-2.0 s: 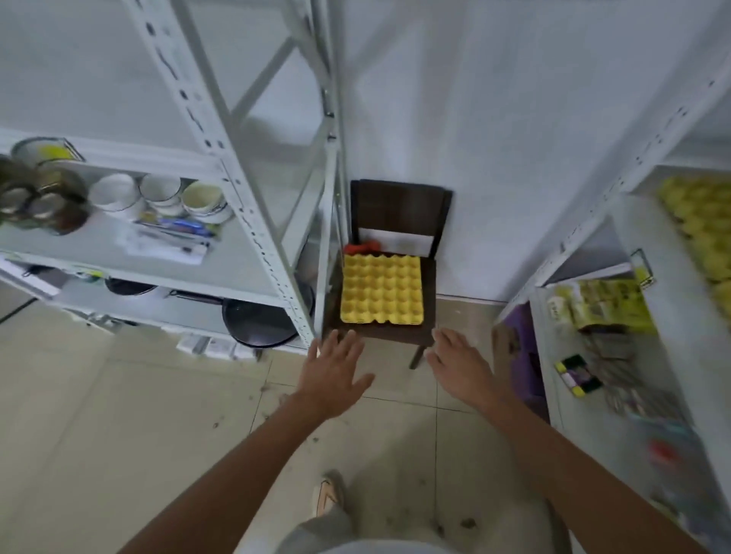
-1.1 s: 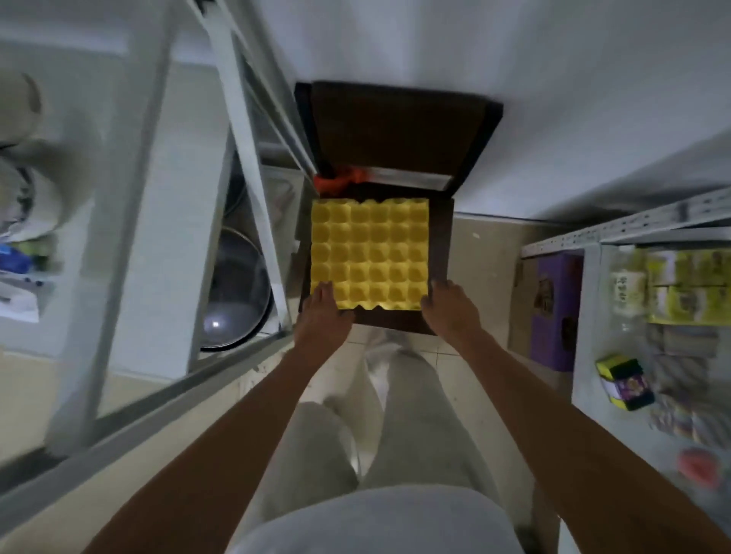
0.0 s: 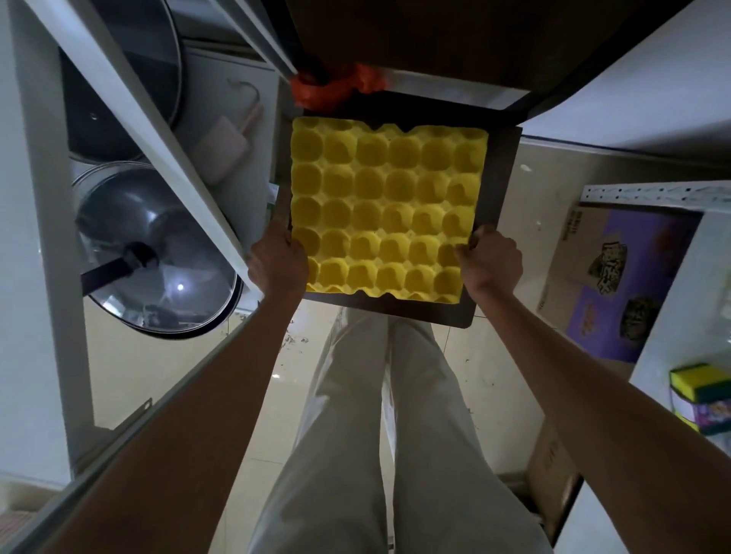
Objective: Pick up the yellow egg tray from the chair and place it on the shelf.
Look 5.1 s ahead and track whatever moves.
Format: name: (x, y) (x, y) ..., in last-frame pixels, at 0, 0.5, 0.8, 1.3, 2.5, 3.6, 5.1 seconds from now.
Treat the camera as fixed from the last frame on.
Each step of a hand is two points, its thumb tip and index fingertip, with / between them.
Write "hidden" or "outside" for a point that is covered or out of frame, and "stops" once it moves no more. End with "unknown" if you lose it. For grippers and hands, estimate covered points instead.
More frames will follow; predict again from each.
yellow egg tray: (386, 210) (385, 203) (386, 204) (489, 273) outside outside outside
left hand: (285, 248)/(290, 243) (284, 240)/(288, 226) (279, 244)/(281, 231) (374, 264)/(370, 252) outside outside outside
right hand: (462, 241)/(473, 245) (479, 229)/(477, 232) (480, 236)/(480, 234) (559, 360)/(556, 355) outside outside outside

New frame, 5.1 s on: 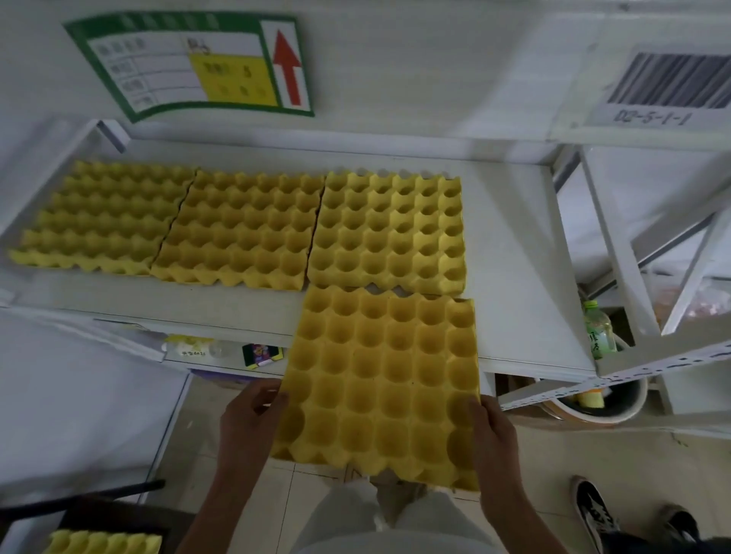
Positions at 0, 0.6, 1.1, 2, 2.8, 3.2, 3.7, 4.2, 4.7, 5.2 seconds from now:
yellow egg tray: (383, 380) (393, 313) (389, 311) (386, 312) hidden hidden hidden hidden hidden hidden
yellow egg tray: (103, 543) (103, 543) (103, 543) (103, 543) (103, 543) (103, 543) (103, 543) outside outside (139, 537)
left hand: (286, 392)/(288, 386) (311, 321)/(308, 321) (307, 320)/(305, 321) (203, 429)/(204, 418) outside outside outside outside outside outside
right hand: (471, 401)/(459, 404) (473, 324)/(468, 327) (469, 325)/(472, 319) (405, 339)/(424, 293) outside outside (109, 539)/(118, 528) (122, 536)/(126, 534) (155, 510)/(148, 514) (237, 508)/(240, 498)

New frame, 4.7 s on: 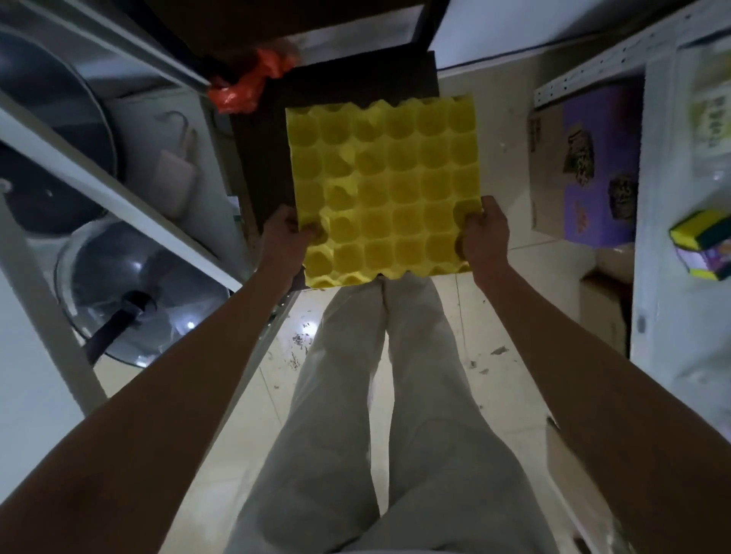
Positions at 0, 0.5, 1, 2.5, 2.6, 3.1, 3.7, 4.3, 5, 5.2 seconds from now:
yellow egg tray: (385, 191) (482, 263) (655, 412) outside outside outside outside outside outside outside
left hand: (319, 232)/(305, 223) (416, 244)/(393, 250) (584, 352)/(539, 340) outside outside outside outside unknown
right hand: (478, 222)/(468, 215) (514, 334)/(515, 322) (641, 503)/(647, 485) outside outside outside outside outside outside outside

